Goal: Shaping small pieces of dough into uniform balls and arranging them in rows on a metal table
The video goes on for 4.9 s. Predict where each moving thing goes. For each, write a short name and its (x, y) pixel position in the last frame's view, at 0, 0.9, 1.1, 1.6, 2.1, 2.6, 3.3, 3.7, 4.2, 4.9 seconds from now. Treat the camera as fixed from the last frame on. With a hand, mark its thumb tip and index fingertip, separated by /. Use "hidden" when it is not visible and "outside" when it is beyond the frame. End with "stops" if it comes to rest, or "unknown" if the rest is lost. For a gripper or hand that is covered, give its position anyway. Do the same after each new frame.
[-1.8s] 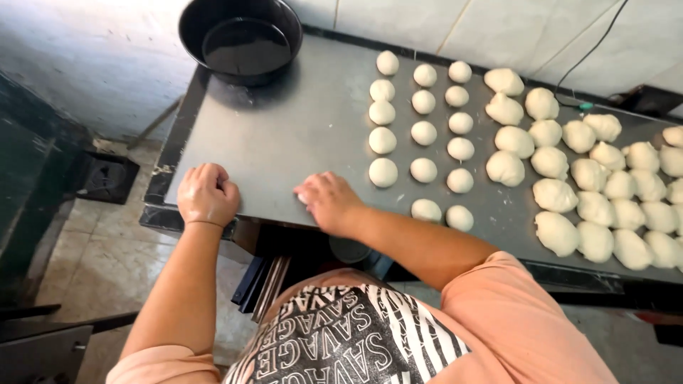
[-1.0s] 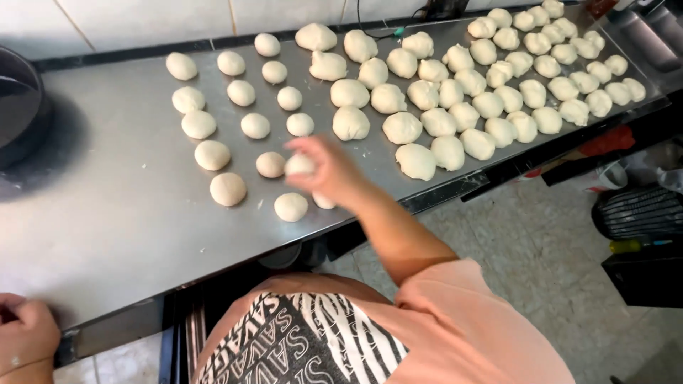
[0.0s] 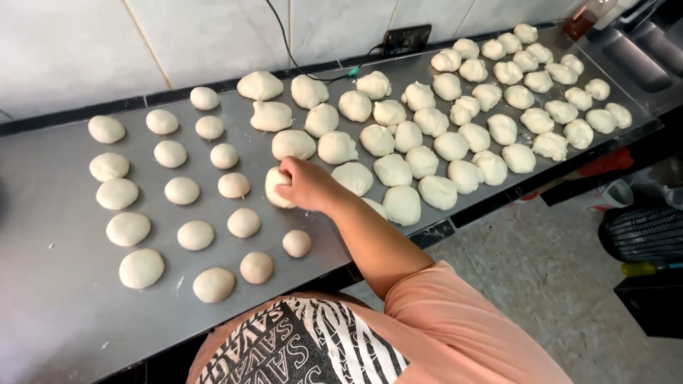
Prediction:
round dough piece: (281, 188) (247, 248) (226, 281) (16, 357) (26, 342) (10, 342) outside outside (11, 347) (164, 296)
left hand: (43, 330)/(22, 324) (241, 273)/(223, 261) (253, 315)/(229, 291) (31, 350)/outside (28, 335)/(10, 351) (23, 337)/outside (15, 347)/outside outside (49, 363)/outside (153, 307)/(147, 285)
right hand: (274, 189)/(283, 175) (256, 270)/(248, 232) (234, 296)/(241, 248) (181, 309)/(170, 306) (183, 303)/(184, 306) (178, 303)/(183, 307) (188, 298)/(188, 305) (183, 303)/(186, 309) (120, 380)/(108, 351) (168, 318)/(167, 298)

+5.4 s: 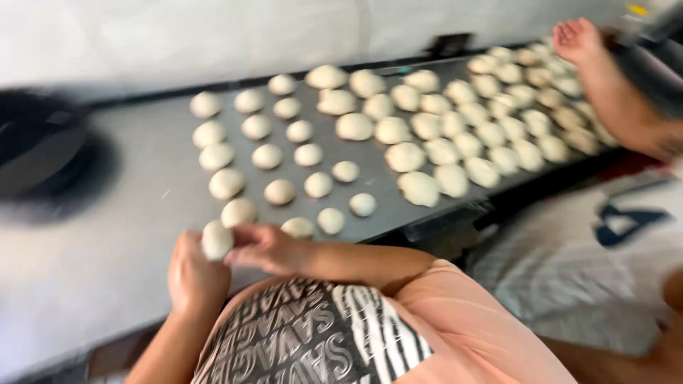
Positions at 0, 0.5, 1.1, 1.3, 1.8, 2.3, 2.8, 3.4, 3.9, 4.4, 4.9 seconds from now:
round dough piece: (217, 240) (220, 262) (156, 276) (130, 283) (81, 233) (78, 224) (128, 237) (130, 206) (163, 224) (170, 235) (146, 270)
left hand: (230, 257)/(205, 241) (204, 264)/(200, 268) (57, 310)/(28, 304) (52, 317)/(35, 313) (54, 308)/(54, 301) (50, 297)/(51, 291) (44, 317)/(47, 306) (48, 307)/(49, 304) stops
right hand: (227, 256)/(218, 238) (217, 288)/(214, 265) (157, 299)/(142, 274) (107, 317)/(124, 296) (52, 248)/(72, 221) (47, 239)/(71, 209) (120, 258)/(109, 214) (109, 224)/(113, 193) (152, 251)/(140, 214) (164, 259)/(157, 231) (151, 276)/(112, 277)

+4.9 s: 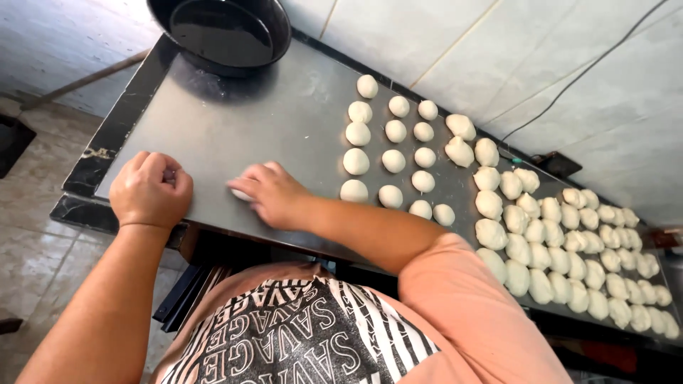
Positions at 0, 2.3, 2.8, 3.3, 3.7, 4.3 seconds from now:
round dough piece: (243, 193) (461, 170) (444, 190) stops
lumpy dough piece: (459, 151) (459, 151) (451, 149) (458, 135) (417, 186) (395, 243)
right hand: (254, 205)/(229, 185) (454, 177)/(467, 161) (465, 147)/(473, 154) (467, 132)/(465, 130) (427, 189)/(421, 170) (414, 223)/(401, 219)

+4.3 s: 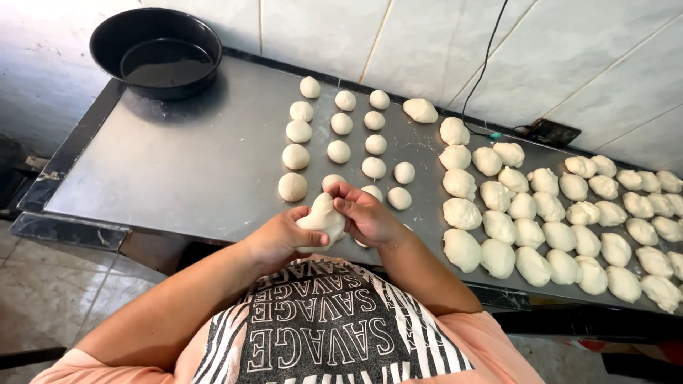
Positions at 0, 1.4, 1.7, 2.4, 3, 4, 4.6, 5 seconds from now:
lumpy dough piece: (321, 221) (303, 202) (313, 211) (302, 207) (214, 191) (192, 154) (187, 134) (168, 182)
left hand: (335, 241)/(328, 220) (315, 222)/(305, 168) (307, 229)/(318, 191) (303, 224)/(315, 185) (239, 208)/(212, 169) (202, 157)/(195, 152) (203, 132)/(192, 124) (182, 187)/(166, 178)
right hand: (334, 197)/(324, 197) (316, 213)/(313, 191) (304, 229)/(308, 212) (295, 230)/(293, 205) (329, 211)/(327, 191) (413, 232)/(416, 232) (421, 233)/(422, 235) (421, 234)/(419, 234)

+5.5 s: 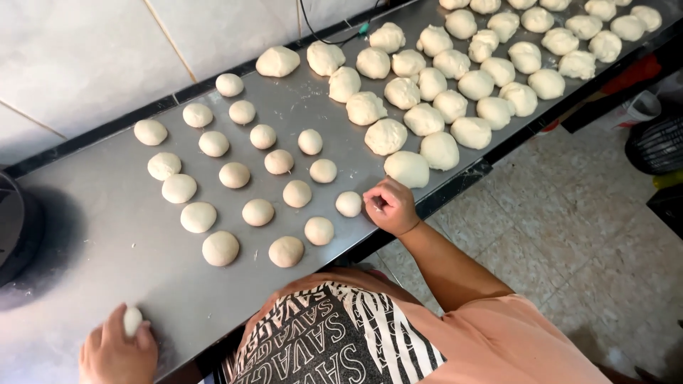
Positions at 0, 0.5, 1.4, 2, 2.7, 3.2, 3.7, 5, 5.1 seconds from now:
lumpy dough piece: (131, 321) (140, 284) (110, 308) (101, 301) (91, 282) (105, 294) (121, 293) (296, 114) (296, 114)
left hand: (139, 324)/(122, 306) (158, 278)/(143, 268) (132, 298)/(103, 291) (114, 291)/(92, 290) (102, 271)/(72, 274) (118, 283)/(91, 292) (145, 285)/(95, 295) (286, 58)/(257, 48) (291, 66)/(262, 59)

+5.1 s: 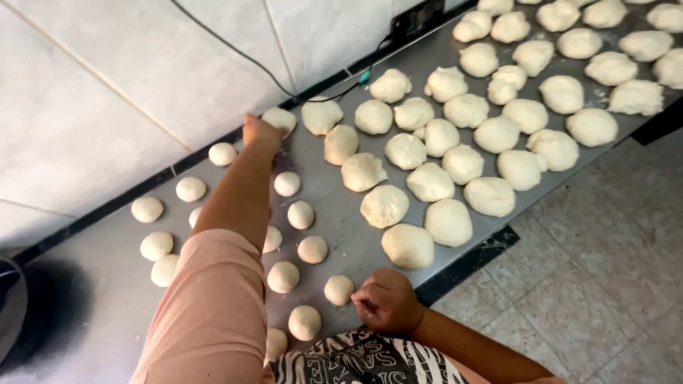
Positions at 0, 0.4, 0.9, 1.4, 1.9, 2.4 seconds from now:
oval dough piece: (279, 121) (288, 193) (274, 343) (207, 383) outside (103, 363)
left hand: (287, 129)/(258, 123) (293, 220)/(280, 192) (260, 357)/(253, 340) outside outside outside
right hand: (358, 297)/(356, 299) (350, 282)/(348, 249) (279, 367)/(276, 343) outside/(192, 363) outside outside/(102, 366)

